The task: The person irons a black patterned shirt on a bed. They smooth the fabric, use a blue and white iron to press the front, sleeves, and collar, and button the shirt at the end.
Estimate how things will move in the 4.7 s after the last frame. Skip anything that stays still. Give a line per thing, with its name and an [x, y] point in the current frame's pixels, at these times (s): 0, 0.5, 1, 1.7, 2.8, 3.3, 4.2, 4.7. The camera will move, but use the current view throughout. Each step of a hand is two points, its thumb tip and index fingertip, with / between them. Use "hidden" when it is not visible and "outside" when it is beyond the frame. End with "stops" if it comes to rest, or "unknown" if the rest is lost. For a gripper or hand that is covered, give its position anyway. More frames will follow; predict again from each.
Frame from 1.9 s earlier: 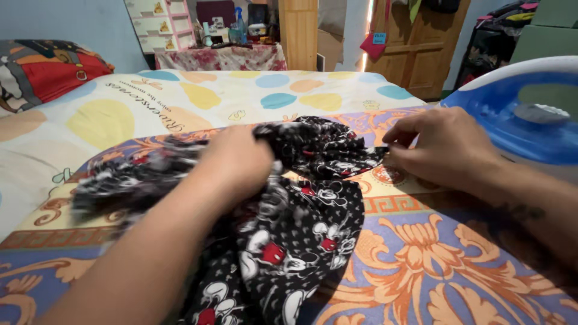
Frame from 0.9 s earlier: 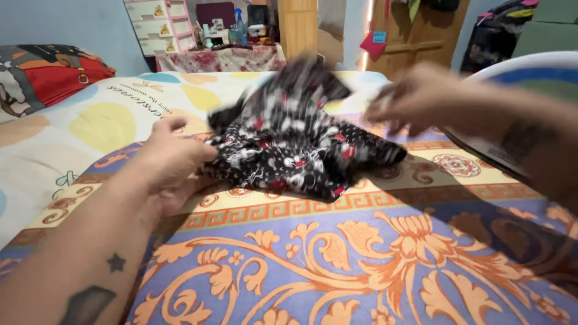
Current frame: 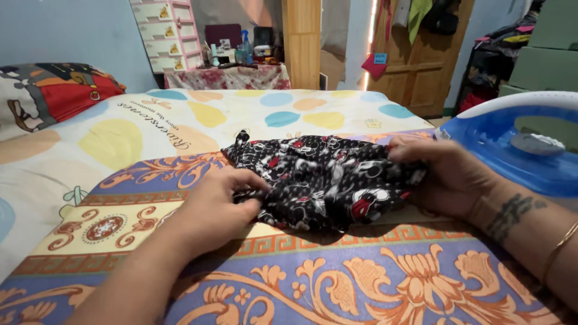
black Mickey Mouse patterned shirt: [321, 181] [292, 183] [299, 186] [284, 101] [314, 203] [316, 209] [334, 212] [342, 207]
left hand: [250, 205]/[259, 193] [160, 192]/[169, 180] [263, 159]/[261, 167] [156, 100]/[162, 96] [185, 206]/[189, 208] [160, 227]/[141, 216] [286, 183]/[270, 161] [285, 187]/[266, 159]
right hand: [392, 151]/[385, 147] [395, 152]/[389, 139] [363, 171]/[349, 161] [428, 27]/[424, 31] [498, 178]/[471, 172] [503, 203]/[509, 189] [389, 120]/[402, 125] [403, 113]/[402, 101]

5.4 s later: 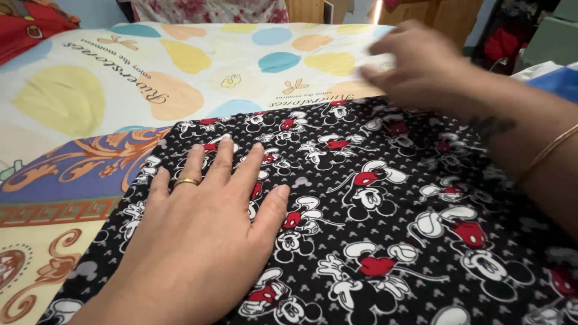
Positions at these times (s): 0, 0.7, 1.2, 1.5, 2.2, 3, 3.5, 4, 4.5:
black Mickey Mouse patterned shirt: [343, 208] [319, 216] [322, 209] [288, 211] stops
blue and white iron: [551, 81] [551, 81] [551, 81] [551, 81] outside [469, 179] [440, 165] [455, 176] [505, 170]
left hand: [275, 190]/[249, 139] [256, 184]/[227, 140] [192, 185]/[169, 149] [260, 203]/[249, 149] [246, 200]/[237, 150] [214, 193]/[208, 153] [185, 192]/[181, 161] [162, 192]/[150, 167] [174, 202]/[169, 178]
right hand: [361, 73]/[372, 51] [369, 148]/[388, 108] [446, 166]/[439, 132] [453, 144]/[460, 116] outside [351, 119]/[363, 71] [347, 130]/[342, 83] [365, 141]/[382, 115] [409, 128]/[409, 94]

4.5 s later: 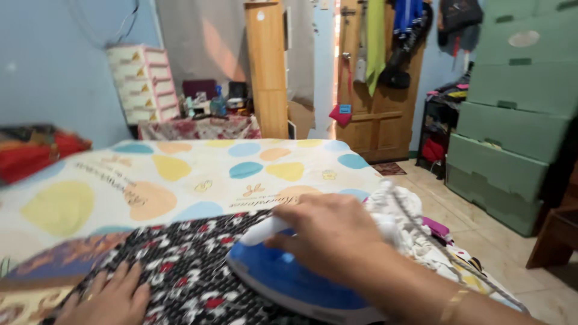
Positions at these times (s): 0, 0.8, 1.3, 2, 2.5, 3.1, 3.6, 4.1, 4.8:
blue and white iron: [312, 269] [298, 284] [282, 298] [227, 282] [196, 285] outside outside outside [334, 254]
left hand: [139, 305]/[140, 283] [160, 305]/[154, 272] [151, 309]/[155, 272] outside/[116, 305] outside/[83, 289] [80, 316]/[79, 270] [77, 305]/[86, 269] [82, 306]/[91, 265] [98, 319]/[111, 269]
right hand: [270, 246]/[279, 222] [274, 254]/[308, 207] [255, 268]/[290, 214] [203, 243]/[243, 210] [169, 257]/[203, 213] [138, 323]/[180, 254] [156, 312]/[187, 245] [211, 292]/[241, 234] [322, 223]/[351, 196]

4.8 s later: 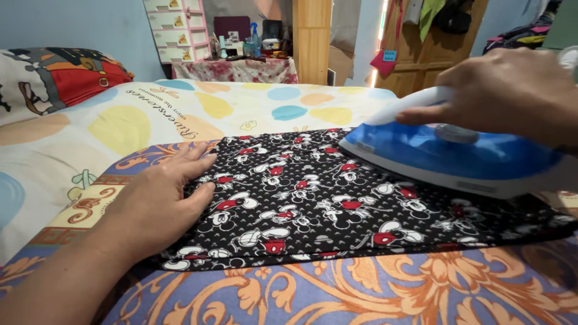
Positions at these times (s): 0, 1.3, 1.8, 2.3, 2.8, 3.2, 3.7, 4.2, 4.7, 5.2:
black Mickey Mouse patterned shirt: [325, 199] [325, 199] [329, 191] [323, 215] [324, 215] [324, 215] [325, 216] [325, 214] [346, 223] [342, 228]
blue and white iron: [456, 144] [522, 125] [529, 112] stops
left hand: [210, 187]/[212, 150] [210, 192]/[202, 172] [186, 189]/[187, 170] [134, 256]/[149, 234] [177, 211]/[153, 159] [272, 180]/[259, 150] [225, 181]/[220, 175] [177, 213]/[192, 183] [254, 207]/[235, 174] [319, 190]/[300, 174]
right hand: [422, 129]/[454, 106] [504, 101]/[517, 81] [470, 190]/[486, 176] [512, 225]/[492, 212] [479, 203]/[486, 178] [368, 181]/[361, 154] [430, 170]/[421, 154] [472, 190]/[464, 172] [444, 199]/[415, 160] [341, 190]/[334, 163]

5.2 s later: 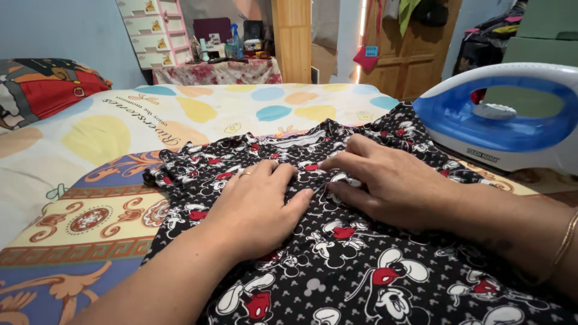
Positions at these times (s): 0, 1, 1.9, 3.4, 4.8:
left hand: [307, 193]/[288, 178] [320, 154]/[324, 170] [337, 165]/[339, 176] [330, 168]/[321, 174] [330, 167]/[325, 172]
right hand: [329, 192]/[321, 164] [330, 227]/[363, 228] [331, 234]/[341, 227] [331, 246]/[352, 234] [329, 247]/[339, 232]

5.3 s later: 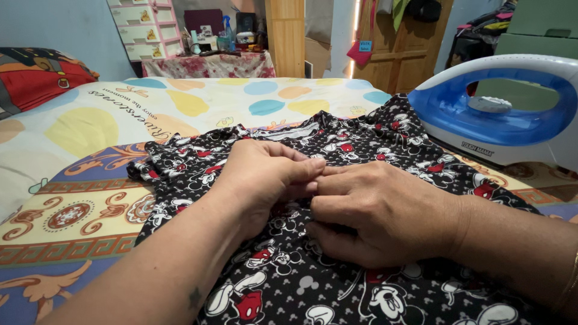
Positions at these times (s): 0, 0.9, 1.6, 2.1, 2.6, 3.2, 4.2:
black Mickey Mouse patterned shirt: [307, 239] [307, 239] [307, 239] [307, 239] [307, 239] [307, 239] [312, 222]
left hand: [321, 161]/[313, 165] [318, 161]/[319, 165] [315, 168]/[310, 167] [321, 163]/[318, 168] [317, 163]/[315, 166] [319, 153]/[314, 157] [213, 137]/[193, 123]
right hand: [318, 239]/[329, 223] [320, 239]/[326, 225] [318, 240]/[322, 228] [317, 233]/[331, 220] [318, 238]/[324, 225] [313, 235]/[328, 222] [351, 123]/[347, 112]

